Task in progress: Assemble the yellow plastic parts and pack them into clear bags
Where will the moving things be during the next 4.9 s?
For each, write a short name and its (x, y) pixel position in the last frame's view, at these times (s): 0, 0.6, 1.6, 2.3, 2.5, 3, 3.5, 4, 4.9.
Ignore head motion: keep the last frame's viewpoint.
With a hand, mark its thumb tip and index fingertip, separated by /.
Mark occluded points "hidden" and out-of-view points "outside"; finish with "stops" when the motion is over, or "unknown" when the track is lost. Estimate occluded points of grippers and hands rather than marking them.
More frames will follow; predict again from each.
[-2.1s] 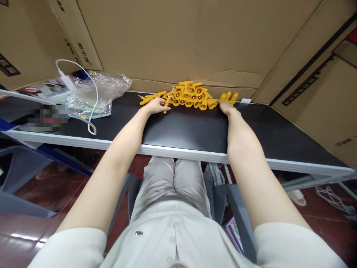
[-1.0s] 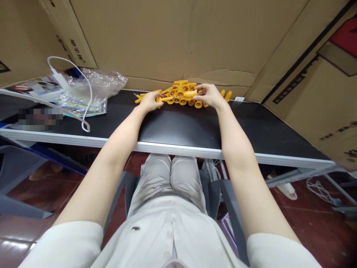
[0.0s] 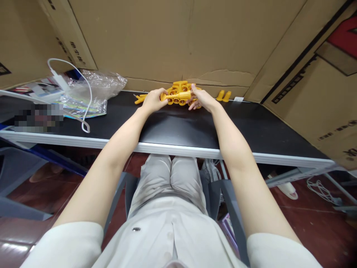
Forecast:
yellow T-shaped handle: (168, 97) (169, 95) (169, 95) (169, 96) (169, 96) (168, 96) (179, 75) (193, 69) (177, 81)
yellow plastic socket: (185, 95) (187, 94) (187, 94) (184, 94) (184, 94) (184, 94) (195, 78) (203, 76) (173, 87)
left hand: (166, 101)/(167, 97) (166, 99)/(169, 94) (169, 101)/(168, 93) (168, 100)/(167, 94) (168, 100)/(167, 94) (169, 101)/(168, 93) (164, 100)/(160, 78) (154, 107)/(150, 97) (154, 105)/(150, 97)
right hand: (182, 84)/(186, 96) (189, 78)/(187, 102) (193, 77)/(183, 100) (183, 92)/(185, 94) (182, 89)/(186, 93) (182, 82)/(184, 92) (190, 72)/(192, 76) (195, 74)/(197, 69) (176, 96)/(172, 88)

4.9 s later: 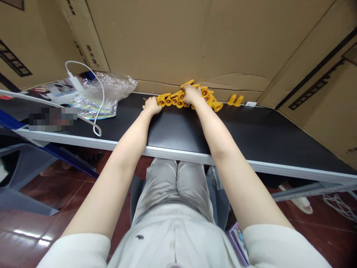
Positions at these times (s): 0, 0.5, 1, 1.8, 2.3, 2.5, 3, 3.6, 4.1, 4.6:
yellow T-shaped handle: hidden hidden hidden (153, 92) (152, 88) (152, 88) (160, 90) (166, 95) (169, 100) (175, 103)
yellow plastic socket: (232, 100) (232, 100) (232, 100) (232, 100) (230, 101) (231, 100) (240, 102) (228, 98) (197, 103) (192, 103)
left hand: (163, 108)/(159, 99) (161, 109)/(157, 99) (160, 111)/(158, 99) (152, 98)/(154, 92) (154, 92)/(155, 87) (155, 91)/(155, 86) (164, 91)/(163, 86) (169, 97)/(166, 89) (172, 98)/(169, 91) (175, 108)/(178, 99)
right hand: (185, 99)/(181, 92) (197, 90)/(198, 76) (236, 105)/(239, 101) (232, 102)/(234, 96) (229, 107)/(229, 101) (228, 106)/(227, 102) (234, 106)/(238, 99) (224, 105)/(227, 96) (193, 108)/(193, 104) (187, 107)/(187, 100)

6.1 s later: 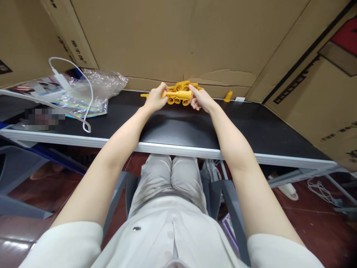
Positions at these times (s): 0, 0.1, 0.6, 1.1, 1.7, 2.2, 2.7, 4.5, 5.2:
yellow T-shaped handle: (167, 95) (167, 94) (166, 94) (167, 93) (167, 94) (167, 94) (168, 94) hidden (195, 82)
yellow plastic socket: (186, 95) (185, 95) (184, 94) (183, 93) (184, 93) (184, 93) (185, 94) hidden (191, 83)
left hand: (168, 97)/(170, 90) (168, 97)/(170, 91) (168, 98)/(168, 92) (170, 98)/(169, 91) (169, 98)/(170, 91) (170, 99)/(167, 94) (168, 99)/(168, 94) (152, 105)/(152, 101) (152, 106)/(151, 102)
right hand: (185, 79)/(185, 97) (186, 78)/(184, 98) (181, 87)/(188, 96) (181, 92)/(185, 92) (185, 79)/(184, 97) (180, 86)/(187, 93) (182, 83)/(186, 92) unknown

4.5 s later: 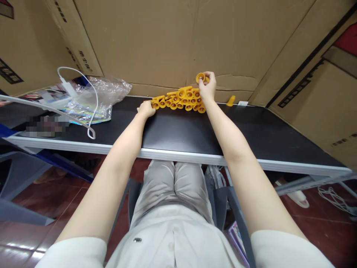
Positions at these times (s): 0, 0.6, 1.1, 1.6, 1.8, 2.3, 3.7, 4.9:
yellow T-shaped handle: hidden hidden (138, 106) (136, 108) (140, 109) (149, 110) (172, 102) (173, 101)
yellow plastic socket: (231, 100) (231, 100) (231, 100) (231, 100) (231, 100) (232, 105) (191, 103) (193, 102)
left hand: (155, 111)/(155, 106) (155, 112)/(153, 107) (156, 110)/(152, 107) (155, 109)/(149, 106) (148, 109)/(142, 101) (146, 112)/(142, 102) (171, 107)/(173, 99) (173, 106)/(174, 97)

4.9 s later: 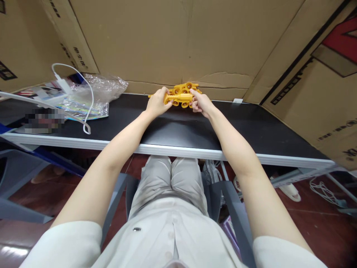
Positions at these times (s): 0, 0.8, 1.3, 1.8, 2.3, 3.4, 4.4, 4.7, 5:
right hand: (184, 83)/(189, 99) (179, 100)/(187, 101) (179, 97)/(185, 103) (182, 102)/(181, 99) (182, 104)/(181, 102) (181, 103)/(181, 102) (177, 97)/(187, 103) (179, 97)/(187, 100) (178, 99)/(188, 101)

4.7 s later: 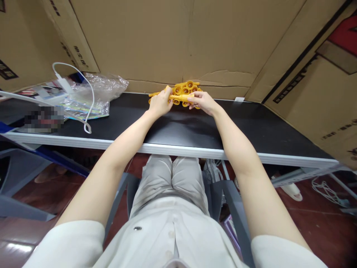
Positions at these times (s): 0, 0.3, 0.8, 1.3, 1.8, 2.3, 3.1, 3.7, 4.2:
yellow plastic socket: (178, 89) (178, 89) (178, 89) (178, 89) (178, 89) (178, 89) (180, 89) (192, 91) (193, 91)
yellow T-shaped handle: (195, 83) (195, 83) (195, 83) (195, 83) (195, 83) (195, 83) (196, 83) (207, 85) (207, 85)
yellow plastic socket: (190, 85) (190, 85) (190, 85) (190, 85) (190, 85) (190, 85) (192, 84) (204, 85) (204, 85)
yellow T-shaped handle: (171, 95) (171, 95) (171, 96) (175, 87) (219, 72) (215, 85) (204, 98) hidden hidden
yellow plastic socket: (185, 98) (185, 97) (185, 98) (192, 91) (230, 82) (225, 90) (209, 98) (217, 98) (216, 97)
pile of assembled yellow parts: (184, 95) (184, 95) (184, 95) (184, 95) (184, 95) (184, 95) (185, 96) (195, 97) (194, 97)
left hand: (170, 102)/(173, 92) (168, 100)/(171, 92) (170, 103)/(172, 92) (169, 102)/(166, 81) (155, 101)/(150, 91) (154, 102)/(150, 94) (165, 99)/(169, 94) unknown
right hand: (180, 96)/(187, 99) (179, 97)/(189, 100) (179, 98)/(188, 100) (187, 88)/(193, 91) (227, 75)/(224, 78) (216, 87)/(214, 85) (206, 103)/(206, 97) (214, 101)/(214, 98) (213, 101)/(215, 96)

